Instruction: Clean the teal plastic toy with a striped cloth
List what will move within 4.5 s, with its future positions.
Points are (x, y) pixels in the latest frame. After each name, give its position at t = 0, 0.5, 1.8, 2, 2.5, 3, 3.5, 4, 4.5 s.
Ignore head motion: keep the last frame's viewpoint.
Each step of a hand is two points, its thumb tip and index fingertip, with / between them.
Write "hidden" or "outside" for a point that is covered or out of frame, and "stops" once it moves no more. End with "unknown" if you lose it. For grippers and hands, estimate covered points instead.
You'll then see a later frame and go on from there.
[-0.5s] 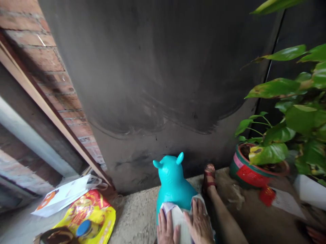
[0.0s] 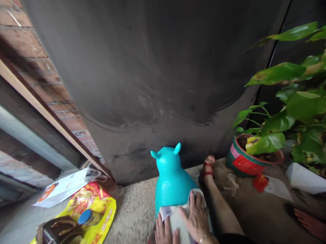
white and purple striped cloth: (179, 222) (176, 210) (186, 217) (189, 218) (176, 197) (184, 219) (175, 196) (177, 208) (175, 212)
right hand: (182, 204)/(189, 191) (196, 184)/(192, 174) (223, 232)/(227, 237) (225, 217)/(233, 223) (212, 186)/(217, 192) (208, 219)/(202, 212) (179, 185)/(180, 173) (188, 218)/(188, 201) (182, 235)/(174, 215)

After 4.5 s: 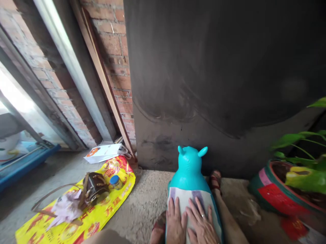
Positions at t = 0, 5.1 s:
white and purple striped cloth: (187, 207) (191, 218)
right hand: (191, 229)/(185, 209) outside/(188, 220)

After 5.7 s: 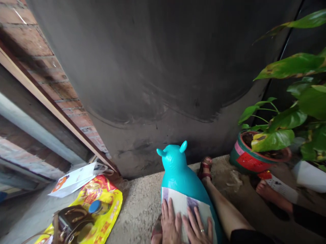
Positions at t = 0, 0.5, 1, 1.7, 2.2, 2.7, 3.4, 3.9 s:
white and purple striped cloth: (184, 211) (186, 211) (186, 208) (194, 225) (191, 190) (199, 219) (189, 190) (187, 213)
right hand: (187, 162)/(187, 155) (189, 164)/(190, 159) (192, 202)/(188, 186) (200, 242)/(208, 224) (196, 181)/(198, 172) unknown

